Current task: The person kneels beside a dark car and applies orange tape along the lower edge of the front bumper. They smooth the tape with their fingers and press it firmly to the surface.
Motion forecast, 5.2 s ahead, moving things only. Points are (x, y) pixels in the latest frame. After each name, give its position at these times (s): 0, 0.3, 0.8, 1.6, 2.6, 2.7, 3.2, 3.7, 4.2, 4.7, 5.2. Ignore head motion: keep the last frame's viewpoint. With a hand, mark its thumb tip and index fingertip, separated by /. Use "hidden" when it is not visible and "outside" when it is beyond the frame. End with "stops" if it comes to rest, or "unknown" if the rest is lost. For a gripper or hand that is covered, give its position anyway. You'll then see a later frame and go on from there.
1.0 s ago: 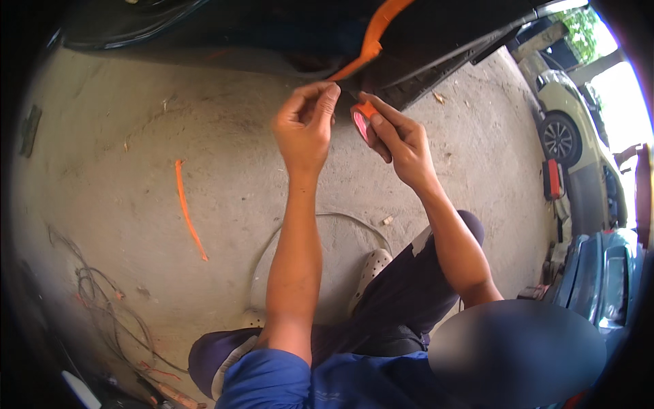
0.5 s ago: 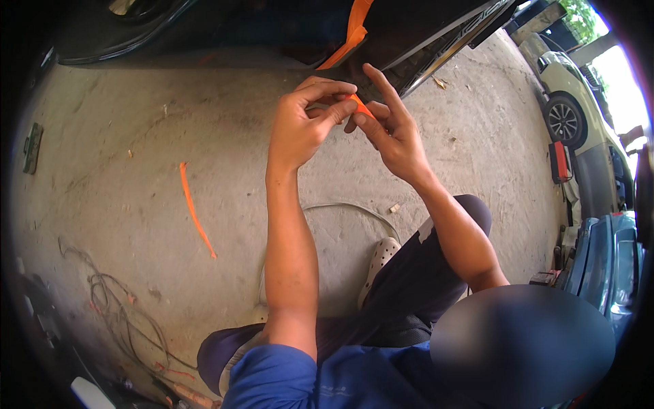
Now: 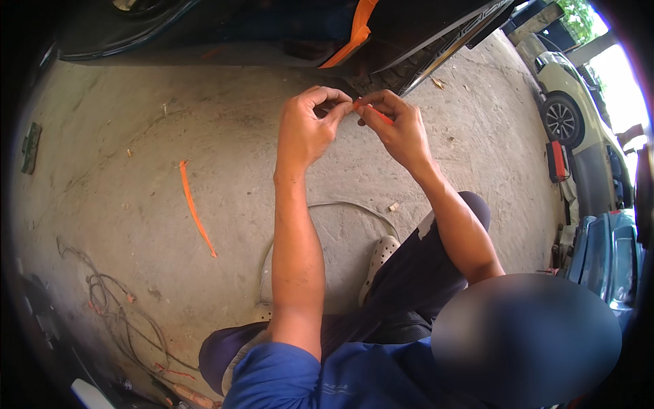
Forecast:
roll of orange tape: (376, 115) (377, 118) (403, 118) (377, 109) (381, 84) stops
small piece of orange tape: hidden hidden (320, 103) (363, 66) (359, 45) (358, 47) (357, 43) stops
left hand: (348, 105)/(349, 100) (355, 111)/(353, 101) (324, 97)/(326, 95) (355, 72)/(351, 62) (347, 51)/(340, 49) (348, 52)/(342, 49) (349, 50)/(347, 49) (352, 49)/(349, 51) (352, 50)/(349, 52) stops
right hand: (363, 110)/(361, 101) (364, 115)/(363, 106) (380, 109)/(382, 106) (368, 67)/(368, 67) (370, 46)/(374, 43) stops

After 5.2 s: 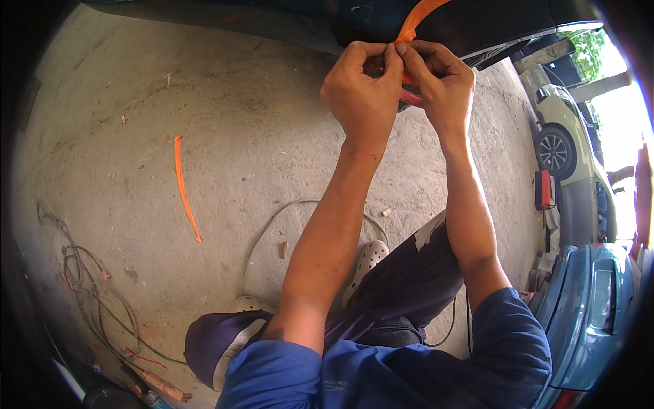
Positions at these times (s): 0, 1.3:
left hand: (392, 49)/(386, 56) (377, 51)/(365, 56)

